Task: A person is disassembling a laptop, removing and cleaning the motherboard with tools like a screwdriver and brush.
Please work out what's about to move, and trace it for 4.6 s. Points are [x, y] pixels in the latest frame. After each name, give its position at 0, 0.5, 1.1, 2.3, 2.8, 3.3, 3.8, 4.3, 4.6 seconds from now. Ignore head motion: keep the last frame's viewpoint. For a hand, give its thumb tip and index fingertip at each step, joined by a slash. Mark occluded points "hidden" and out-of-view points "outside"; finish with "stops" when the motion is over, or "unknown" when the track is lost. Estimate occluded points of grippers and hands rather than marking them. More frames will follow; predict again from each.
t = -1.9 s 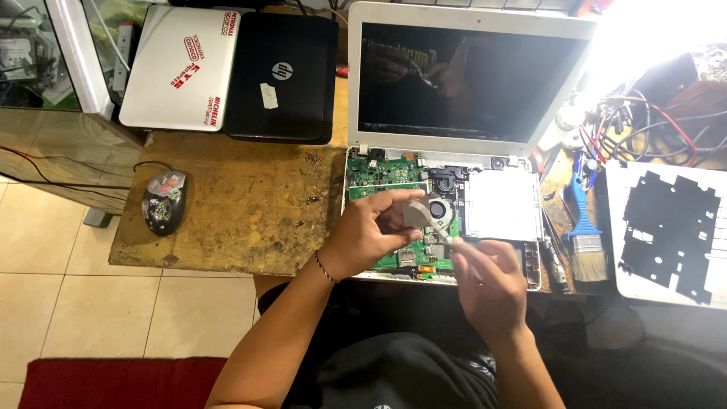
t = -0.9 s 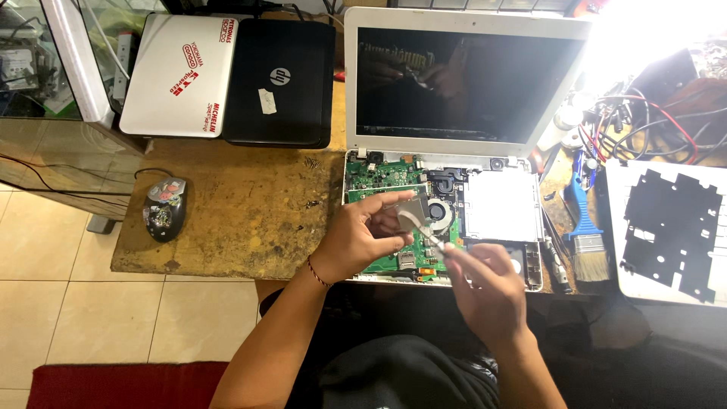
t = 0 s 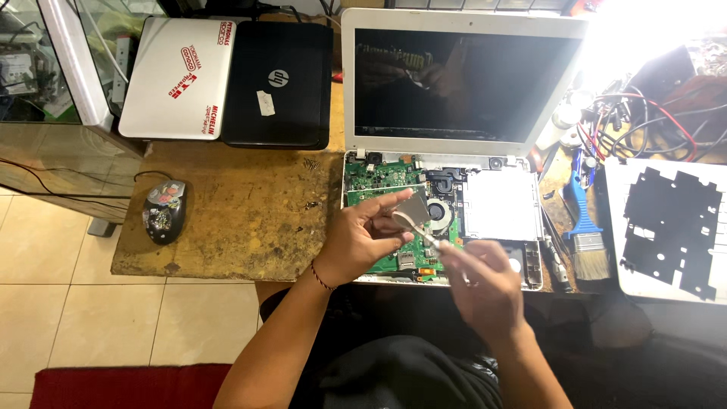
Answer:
small square metal heatsink plate: [412, 210] [416, 217] [414, 218] [451, 228] [419, 219] [411, 221] [410, 222] [413, 229] [401, 222]
white and gray toothbrush: [429, 237] [428, 237] [459, 235] [469, 277] [466, 237] [442, 242] [440, 247] [443, 238] [447, 232]
left hand: [411, 241]/[411, 194] [413, 254]/[414, 199] [410, 246]/[406, 207] [437, 243]/[432, 208] [414, 228]/[415, 197] [406, 233]/[408, 206] [401, 231]/[405, 203] [403, 238]/[404, 210] [394, 234]/[393, 206]
right hand: [445, 260]/[442, 246] [451, 252]/[440, 239] [467, 255]/[470, 244] [454, 258]/[459, 250] [462, 257]/[461, 255] [453, 268]/[446, 248] [448, 272]/[444, 251] [451, 258]/[442, 241] [457, 257]/[448, 240]

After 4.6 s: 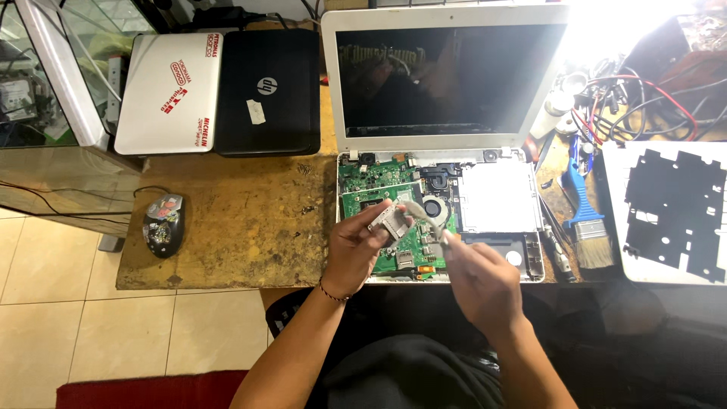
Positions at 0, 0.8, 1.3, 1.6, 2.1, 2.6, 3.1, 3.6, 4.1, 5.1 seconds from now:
small square metal heatsink plate: [393, 222] [387, 224] [407, 245] [404, 233] [372, 209] stops
white and gray toothbrush: [437, 228] [462, 229] [452, 227] [447, 216] [473, 212] [477, 219] stops
left hand: [386, 234]/[384, 206] [379, 232]/[379, 202] [399, 243]/[402, 222] [401, 255]/[389, 215] [370, 224]/[365, 201] [375, 222]/[369, 198] [372, 224]/[374, 203] stops
right hand: [449, 253]/[438, 237] [450, 255]/[443, 243] [428, 256]/[427, 253] [428, 243]/[424, 241] [453, 232]/[447, 220] [452, 242]/[452, 227] [451, 242]/[449, 228] [451, 243]/[448, 229] stops

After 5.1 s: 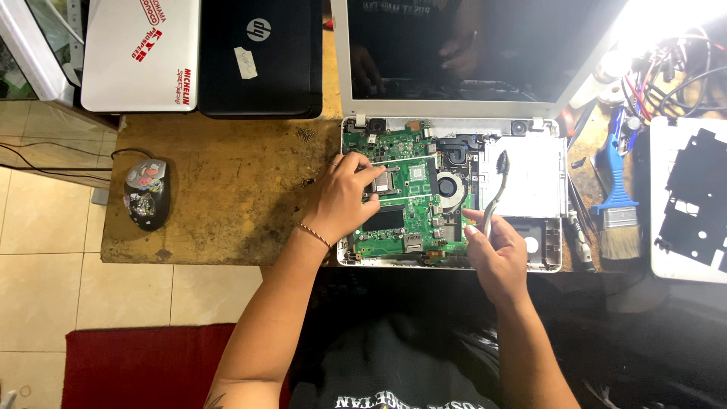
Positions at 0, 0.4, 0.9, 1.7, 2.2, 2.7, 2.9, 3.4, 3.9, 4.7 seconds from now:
small square metal heatsink plate: [382, 182] [385, 184] [385, 184] [385, 184] [385, 184] [380, 179] [383, 180] [410, 196] [402, 201] [415, 245]
white and gray toothbrush: [493, 203] [588, 196] [595, 181] stops
blue-handled paintbrush: [617, 199] [617, 199] [617, 199] [660, 225] [537, 210] [560, 208] [545, 209] [521, 229] [508, 232] [504, 243]
left hand: [373, 199]/[380, 175] [409, 207]/[417, 179] [489, 292]/[499, 262] [433, 231]/[458, 184] [441, 221]/[488, 197] [386, 196]/[383, 173] [380, 196]/[378, 168] [406, 204]/[415, 184] [400, 208]/[408, 194] [422, 259]/[413, 236]
right hand: [465, 230]/[462, 215] [577, 215]/[551, 203] [595, 195]/[600, 197] [654, 218]/[665, 207] [514, 199]/[525, 207] [583, 202]/[587, 208] [560, 207]/[570, 207] [517, 207]/[533, 217] [489, 224]/[514, 232] [494, 241]/[512, 237]

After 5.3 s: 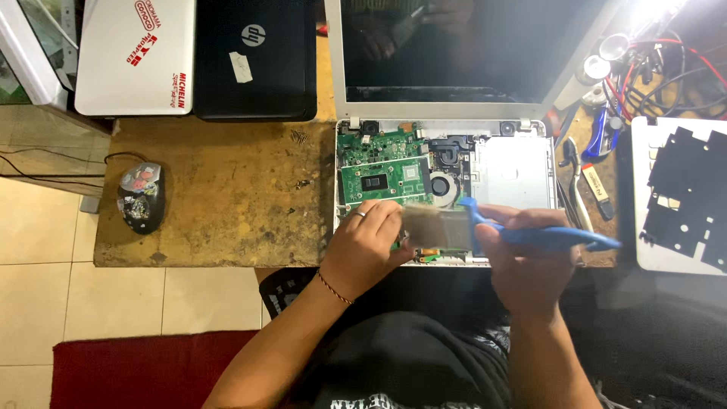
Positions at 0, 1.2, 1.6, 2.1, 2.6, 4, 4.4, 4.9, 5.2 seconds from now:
small square metal heatsink plate: [403, 236] [367, 186] [370, 186] [373, 191] [381, 186] [374, 185] stops
blue-handled paintbrush: [498, 233] [613, 170] [581, 161] [595, 193] stops
silver and black screwdriver: [578, 231] [578, 231] [583, 227] [588, 224] [593, 221] [535, 241] [445, 248] [456, 229] [467, 221]
left hand: [417, 238]/[399, 217] [372, 202]/[367, 178] [369, 198]/[368, 180] [371, 200]/[372, 181] [373, 193]/[383, 178] [454, 244]/[457, 231] [413, 224]/[424, 229] [291, 213]/[290, 204] [287, 214]/[294, 208]
right hand: [482, 224]/[511, 223] [596, 178]/[622, 162] [559, 178]/[572, 166] [547, 202]/[558, 191] [569, 213]/[578, 205] [516, 254]/[531, 253] [448, 255]/[463, 244] [477, 242]/[477, 230] [495, 239]/[494, 231]

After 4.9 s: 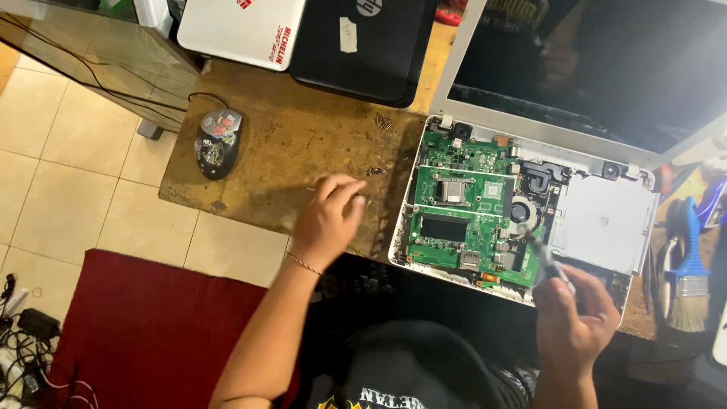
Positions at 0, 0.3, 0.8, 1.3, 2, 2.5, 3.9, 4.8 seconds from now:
silver and black screwdriver: [552, 269] [560, 261] [578, 259] [540, 303] [551, 311] [541, 304] [551, 299] [550, 296]
left hand: [360, 196]/[360, 186] [353, 195]/[362, 190] [358, 194]/[358, 193] [459, 264]/[455, 260] [471, 281]/[470, 272] [464, 290]/[477, 266] [440, 202]/[441, 182] [439, 200]/[442, 171]
right hand: [553, 282]/[555, 269] [570, 282]/[570, 274] [593, 290]/[602, 290] [556, 335]/[589, 324] [559, 325]/[592, 331] [551, 315]/[572, 315] [557, 307]/[575, 305] [558, 306]/[577, 303]

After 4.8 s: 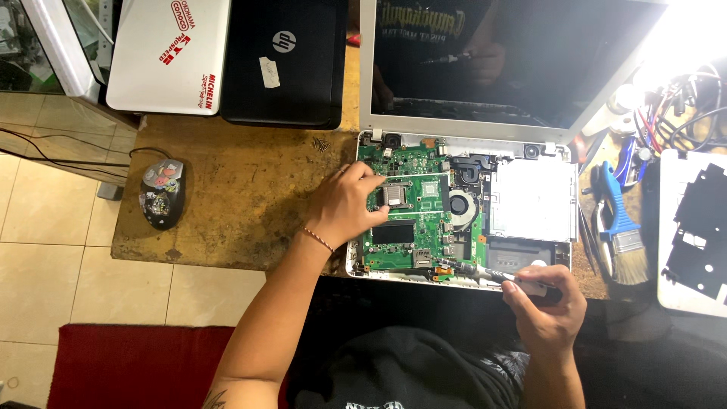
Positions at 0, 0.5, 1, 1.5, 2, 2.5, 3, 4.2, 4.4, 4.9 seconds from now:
silver and black screwdriver: [500, 277] [500, 275] [502, 275] [486, 208] [459, 179] [456, 178] [453, 178] [420, 179] [418, 174] [409, 180]
left hand: [386, 208]/[383, 181] [378, 208]/[376, 184] [379, 209]/[376, 187] [395, 206]/[398, 196] stops
right hand: [507, 285]/[523, 278] [507, 282]/[523, 277] [511, 284]/[528, 278] [487, 208]/[511, 203] [461, 185]/[475, 171] [455, 184]/[468, 172] [452, 185]/[465, 173] [424, 181]/[444, 159] [422, 181]/[441, 160] [426, 179]/[406, 174]

